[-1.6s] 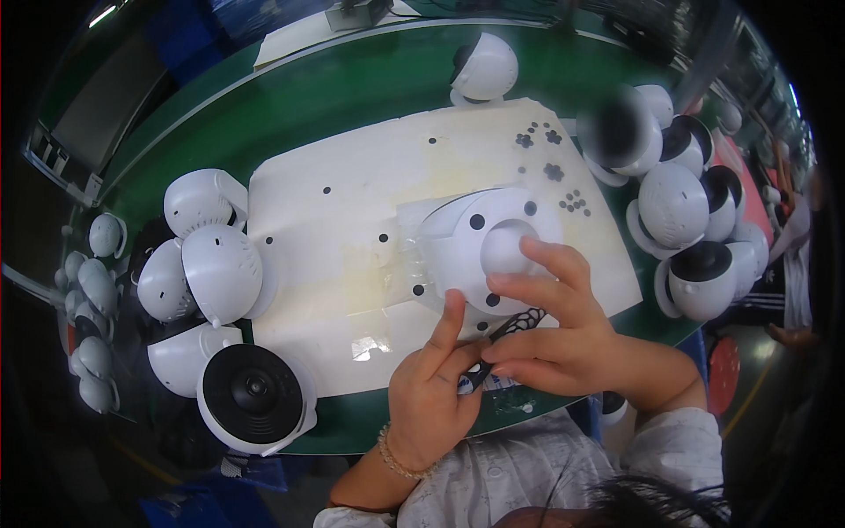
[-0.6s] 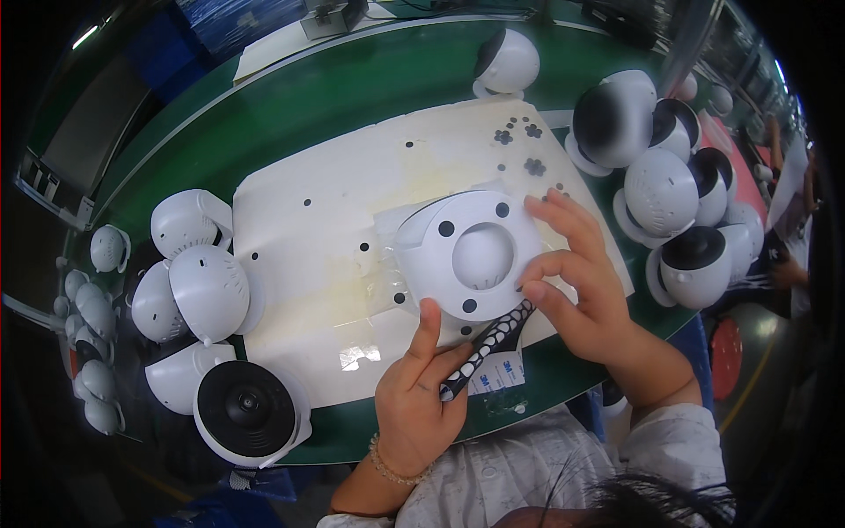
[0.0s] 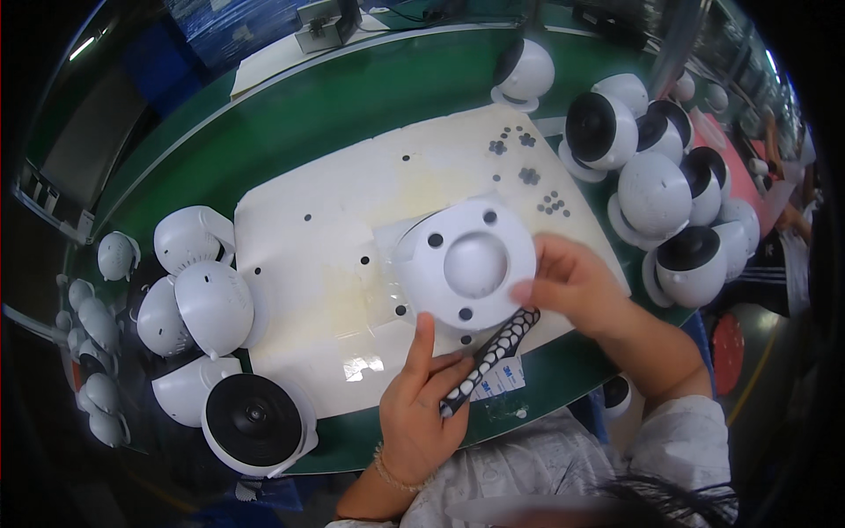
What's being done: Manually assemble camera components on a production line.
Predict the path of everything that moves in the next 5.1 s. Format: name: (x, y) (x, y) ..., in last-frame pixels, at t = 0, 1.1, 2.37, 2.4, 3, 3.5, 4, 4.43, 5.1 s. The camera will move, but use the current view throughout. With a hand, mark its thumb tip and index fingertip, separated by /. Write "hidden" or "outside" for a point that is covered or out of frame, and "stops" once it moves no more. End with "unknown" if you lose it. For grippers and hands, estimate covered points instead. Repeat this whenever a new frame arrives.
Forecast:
white dome camera: (467, 261) (518, 62) stops
white dome camera: (523, 74) (542, 78) (465, 259) (465, 259) (465, 259) (465, 259) (465, 259) (465, 259) (470, 265)
black adhesive pad sheet: (491, 358) (496, 366) (458, 378) (458, 379) (455, 378) (466, 374) (483, 372) (471, 366) (491, 358)
left hand: (460, 388)/(463, 360) (464, 403)/(469, 376) (443, 389)/(425, 384) (443, 389)/(425, 384) (448, 390)/(434, 386) (451, 388)/(437, 385) (467, 394)/(448, 383) (460, 376)/(442, 358) (466, 389)/(459, 371)
right hand: (521, 289)/(502, 268) (525, 85)/(526, 78) (531, 358)/(534, 354) (533, 360)/(536, 357) (513, 375)/(498, 376) (530, 375)/(545, 371) (518, 316)/(526, 287) (514, 390)/(481, 380) (515, 225)/(523, 121)

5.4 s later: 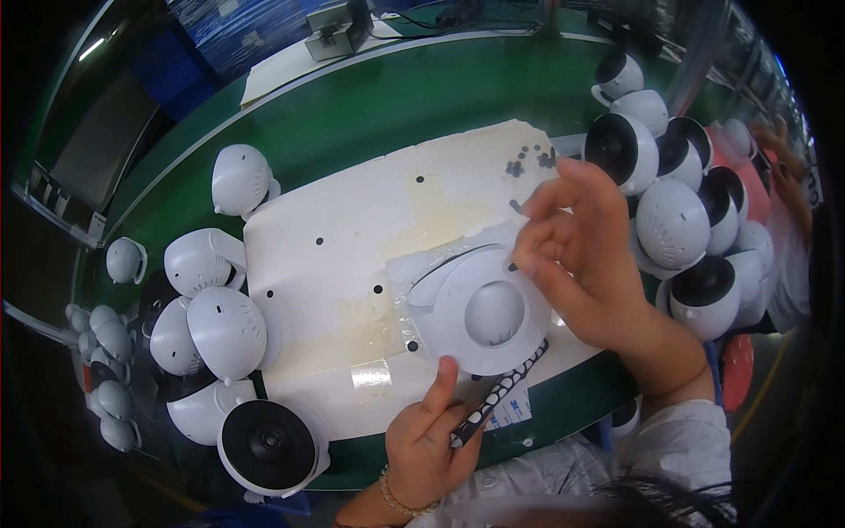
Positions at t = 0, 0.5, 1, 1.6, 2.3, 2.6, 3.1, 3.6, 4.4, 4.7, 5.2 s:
white dome camera: (482, 306) (477, 309) (455, 319) (444, 329) (464, 329) (463, 328) (480, 315) (485, 325) (376, 162) (353, 119) (384, 105)
white dome camera: (243, 181) (243, 181) (243, 181) (243, 181) (243, 181) (243, 181) (243, 181) (243, 181) (243, 181) (243, 181) (493, 71)
black adhesive pad sheet: (500, 392) (501, 391) (505, 394) (501, 393) (499, 390) (490, 391) (502, 383) (499, 381) (514, 391) (519, 396) (514, 390)
left hand: (473, 423)/(466, 404) (473, 420)/(468, 402) (476, 420)/(467, 408) (473, 423)/(477, 401) (484, 407)/(476, 394) (482, 404)/(472, 396) (478, 404)/(469, 397) (477, 403)/(465, 399) (482, 423)/(482, 411) (482, 433)/(489, 413) (481, 422)/(482, 406)
right hand: (531, 265)/(553, 161) (537, 293)/(501, 254) (482, 301)/(456, 204) (504, 316)/(464, 272) (504, 355)/(501, 353) (511, 371)/(502, 346) (542, 360)/(544, 358) (545, 335)/(544, 327) (441, 189)/(429, 173) (414, 160)/(397, 153) (470, 112)/(483, 101)

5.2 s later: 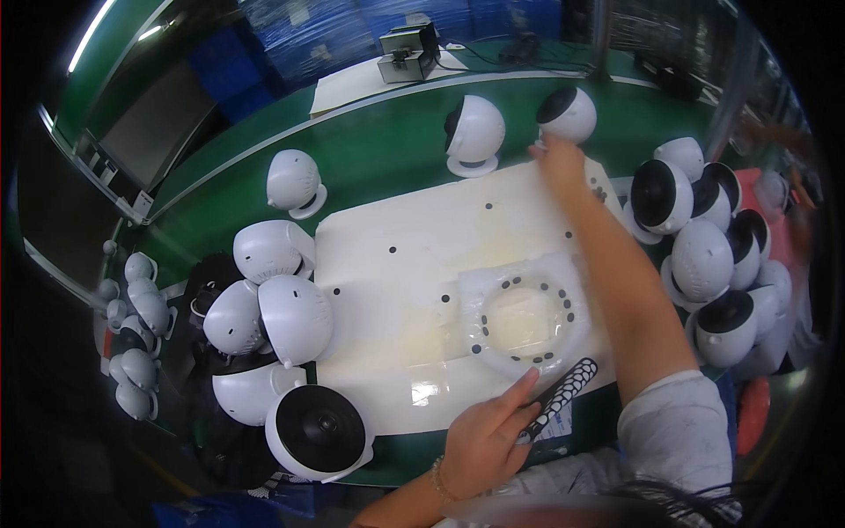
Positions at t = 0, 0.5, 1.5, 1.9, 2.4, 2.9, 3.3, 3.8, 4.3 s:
white dome camera: (565, 117) (573, 221) (548, 308) (548, 308) (548, 308) (548, 308) (548, 308) (544, 308) (539, 313)
black adhesive pad sheet: (560, 399) (551, 400) (532, 399) (528, 401) (527, 404) (525, 402) (540, 398) (556, 391) (555, 387)
left hand: (526, 428)/(531, 410) (530, 422)/(526, 400) (507, 415)/(493, 407) (508, 415)/(493, 405) (503, 409)/(491, 410) (507, 411)/(494, 411) (520, 414)/(499, 411) (530, 410)/(516, 401) (528, 407)/(516, 394)
right hand: (533, 150)/(544, 141) (595, 196)/(590, 161) (591, 385)/(588, 341) (597, 380)/(593, 356) (594, 405)/(590, 407) (572, 414)/(574, 410) (611, 357)/(646, 309) (589, 272)/(590, 187) unknown

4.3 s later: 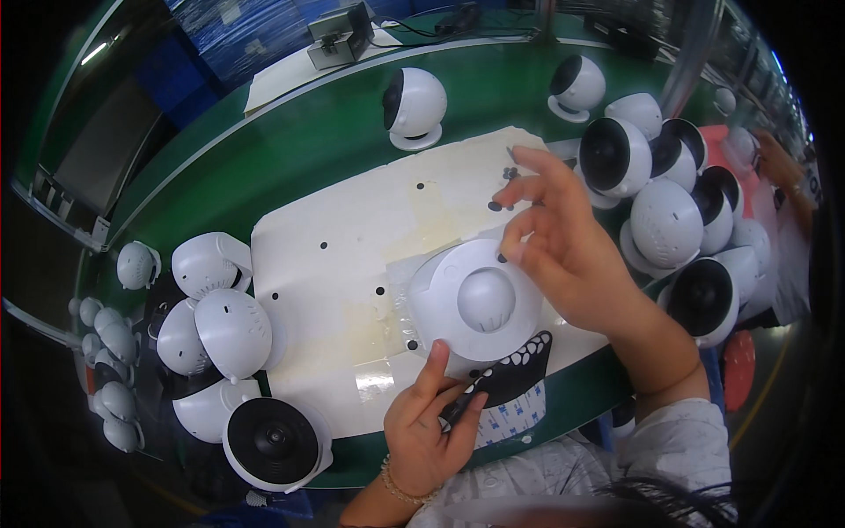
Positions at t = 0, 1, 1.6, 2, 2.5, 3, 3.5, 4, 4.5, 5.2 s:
white dome camera: (415, 107) (415, 107) (415, 107) (468, 71) (297, 253) (288, 261) stops
left hand: (475, 400)/(460, 387) (472, 399)/(459, 387) (473, 395)/(461, 377) (481, 391)/(470, 374) (484, 392)/(462, 344) (475, 393)/(458, 387) (471, 391)/(454, 367) (473, 393)/(461, 388) (477, 394)/(468, 385) (476, 397)/(472, 383)

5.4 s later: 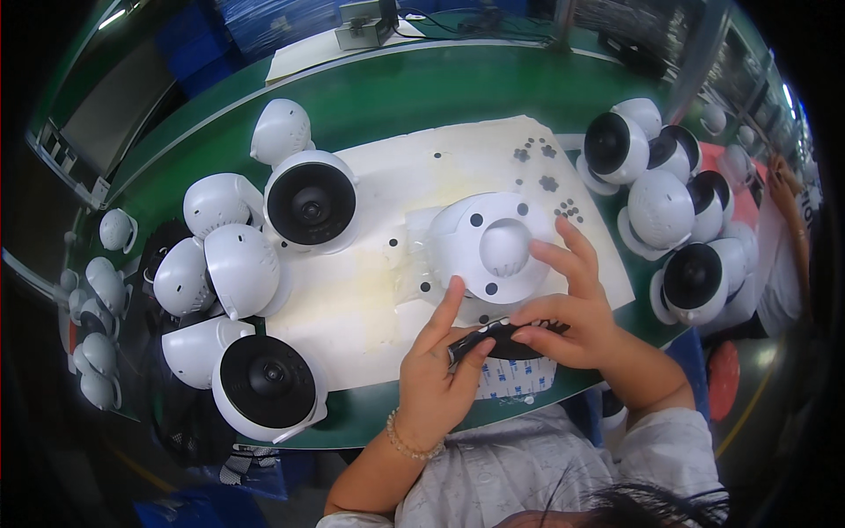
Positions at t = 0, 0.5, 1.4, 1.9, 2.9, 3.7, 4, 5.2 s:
white dome camera: (491, 246) (499, 242) (490, 98) (664, 94) stops
white dome camera: (281, 133) (281, 133) (281, 133) (370, 105) (498, 243) stops
black adhesive pad sheet: (506, 339) (507, 334) (516, 339) (512, 337) (488, 333) (482, 344) (467, 354) (517, 329)
left hand: (486, 345)/(483, 334) (484, 341)/(472, 323) (491, 349)/(477, 318) (496, 354)/(480, 325) (470, 350)/(457, 343) (473, 345)/(461, 355) (477, 351)/(466, 355) (487, 356)/(488, 338)
right hand: (524, 334)/(522, 324) (541, 281)/(538, 273) (528, 104)/(519, 111) (385, 159)/(386, 145) (565, 245)/(573, 204) (527, 349)/(521, 346) (511, 358)/(498, 356) (535, 202)/(540, 130)

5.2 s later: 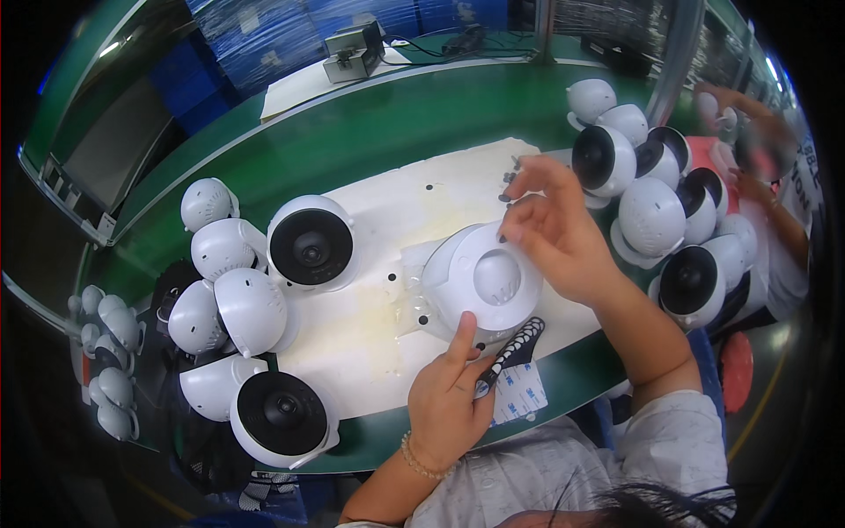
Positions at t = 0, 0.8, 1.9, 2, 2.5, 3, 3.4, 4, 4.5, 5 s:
left hand: (485, 379)/(485, 363) (484, 369)/(479, 361) (487, 367)/(481, 355) (487, 366)/(480, 356) (486, 366)/(477, 358) (487, 365)/(476, 353) (487, 366)/(477, 354) (485, 363)/(471, 338) (486, 362)/(471, 345) (486, 361)/(473, 358)
right hand: (518, 233)/(517, 162) (511, 264)/(516, 214) (512, 312)/(506, 285) (516, 313)/(513, 297) (506, 317)/(508, 314) (520, 351)/(517, 319) (534, 333)/(534, 330) (538, 293)/(537, 287) stops

